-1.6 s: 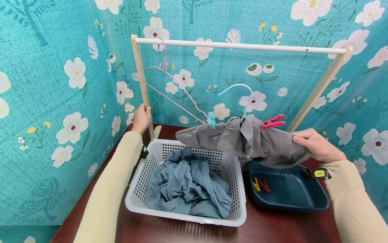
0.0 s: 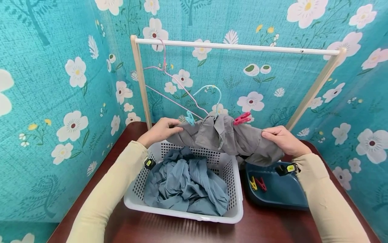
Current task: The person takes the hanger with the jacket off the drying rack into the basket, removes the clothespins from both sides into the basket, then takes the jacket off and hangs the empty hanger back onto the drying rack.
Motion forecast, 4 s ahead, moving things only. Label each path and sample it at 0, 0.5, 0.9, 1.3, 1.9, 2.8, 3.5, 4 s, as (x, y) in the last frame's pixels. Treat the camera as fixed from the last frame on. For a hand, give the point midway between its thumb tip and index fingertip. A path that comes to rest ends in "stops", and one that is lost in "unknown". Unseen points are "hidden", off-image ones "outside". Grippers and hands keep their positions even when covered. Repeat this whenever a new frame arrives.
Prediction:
gray jacket: (223, 136) (225, 135) (225, 135) (224, 135) (227, 135) (228, 136) (229, 130) (229, 127)
light blue hanger: (216, 122) (220, 121) (220, 120) (221, 120) (223, 120) (224, 120) (221, 112) (219, 108)
pinkish-red clothespin: (243, 119) (245, 117) (245, 117) (246, 118) (248, 118) (254, 116) (266, 143) (271, 164)
light blue clothespin: (190, 118) (193, 116) (194, 116) (195, 116) (196, 115) (197, 115) (195, 110) (193, 107)
left hand: (183, 130) (187, 127) (187, 127) (188, 127) (190, 124) (190, 124) (189, 120) (188, 117)
right hand: (271, 137) (262, 129) (258, 119) (254, 115) (256, 114) (263, 111) (272, 137) (276, 158)

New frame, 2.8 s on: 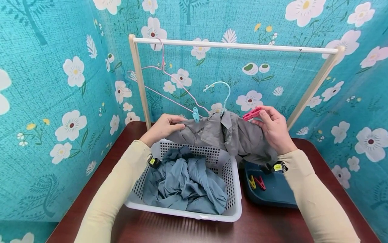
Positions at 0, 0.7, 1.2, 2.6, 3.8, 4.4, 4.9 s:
gray jacket: (227, 135) (228, 129) (228, 126) (229, 126) (229, 128) stops
light blue hanger: (222, 119) (220, 111) (217, 107) (220, 108) (222, 110) (225, 112) (226, 113)
pinkish-red clothespin: (252, 115) (264, 142) (270, 163) (266, 180) stops
light blue clothespin: (196, 115) (193, 109) (191, 106) (192, 107) (195, 108) (198, 110) (200, 110)
right hand: (262, 109) (271, 136) (275, 157) (268, 176) (270, 166) (256, 136) (240, 122)

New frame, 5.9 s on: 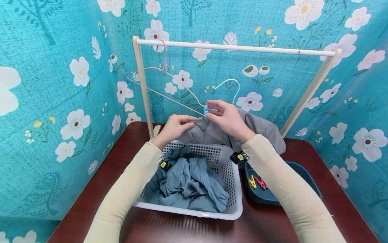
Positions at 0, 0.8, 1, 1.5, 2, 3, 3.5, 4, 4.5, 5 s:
gray jacket: (224, 135) (224, 136) (224, 136) (226, 134) (228, 127) stops
light blue hanger: (232, 109) (233, 111) (232, 111) (228, 112) (225, 111) stops
light blue clothespin: (206, 111) (205, 112) (206, 113) (211, 126) (235, 150) (275, 172) (272, 180) stops
right hand: (210, 108) (208, 110) (210, 108) (215, 119) (238, 144) (277, 168) (276, 176) (274, 177) (277, 169) (272, 141)

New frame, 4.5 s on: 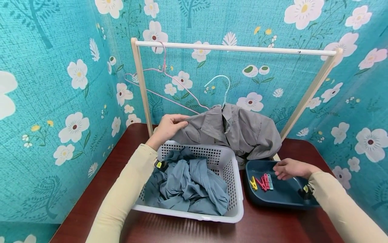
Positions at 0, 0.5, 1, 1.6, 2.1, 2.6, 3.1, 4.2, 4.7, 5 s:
gray jacket: (230, 129) (230, 130) (229, 131) (227, 133) (225, 133) (223, 136) stops
light blue hanger: (224, 112) (225, 113) (229, 116) (228, 118) (219, 117) (206, 122) (199, 120) (204, 120) stops
left hand: (193, 120) (193, 120) (195, 122) (193, 122) (185, 119) (205, 123) (198, 121) (204, 118) (206, 120) (203, 119)
right hand: (278, 170) (272, 142) (252, 116) (247, 117) (259, 118) (251, 123) (260, 120) (254, 115) (247, 119) (254, 119)

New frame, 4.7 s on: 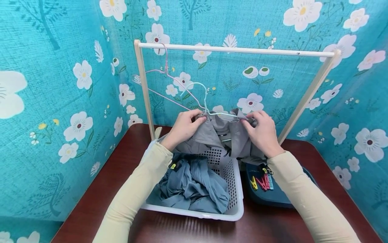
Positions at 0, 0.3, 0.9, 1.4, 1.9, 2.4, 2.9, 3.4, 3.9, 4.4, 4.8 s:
gray jacket: (222, 136) (222, 135) (223, 133) (222, 132) (222, 132) (216, 134) (213, 139) (214, 141) (221, 147) stops
light blue hanger: (207, 122) (204, 121) (200, 120) (198, 118) (197, 117) (198, 113) (199, 115) (199, 118) (203, 125) (206, 128) (207, 127)
left hand: (207, 119) (204, 118) (197, 118) (197, 115) (197, 111) (198, 108) (201, 110) (201, 114) (205, 119) stops
right hand: (247, 119) (253, 119) (265, 118) (265, 122) (266, 129) (247, 142) (229, 156) (226, 158) (250, 130) (253, 133) (254, 135)

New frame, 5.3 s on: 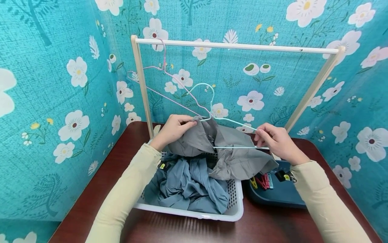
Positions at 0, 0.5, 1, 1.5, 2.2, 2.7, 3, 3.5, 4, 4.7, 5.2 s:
gray jacket: (221, 150) (219, 149) (217, 147) (216, 148) (216, 150) (217, 149) (218, 151) (216, 153) stops
light blue hanger: (212, 126) (218, 126) (227, 126) (235, 125) (240, 128) (249, 127) (245, 131) (246, 132) (248, 131) (249, 118) (246, 97)
left hand: (198, 126) (191, 128) (183, 131) (181, 131) (179, 133) (177, 143) (182, 157) (186, 169) (172, 134) (151, 99) (151, 103)
right hand: (260, 135) (267, 134) (274, 134) (280, 135) (286, 137) (293, 138) (291, 140) (291, 141) (292, 141) (293, 131) (288, 113)

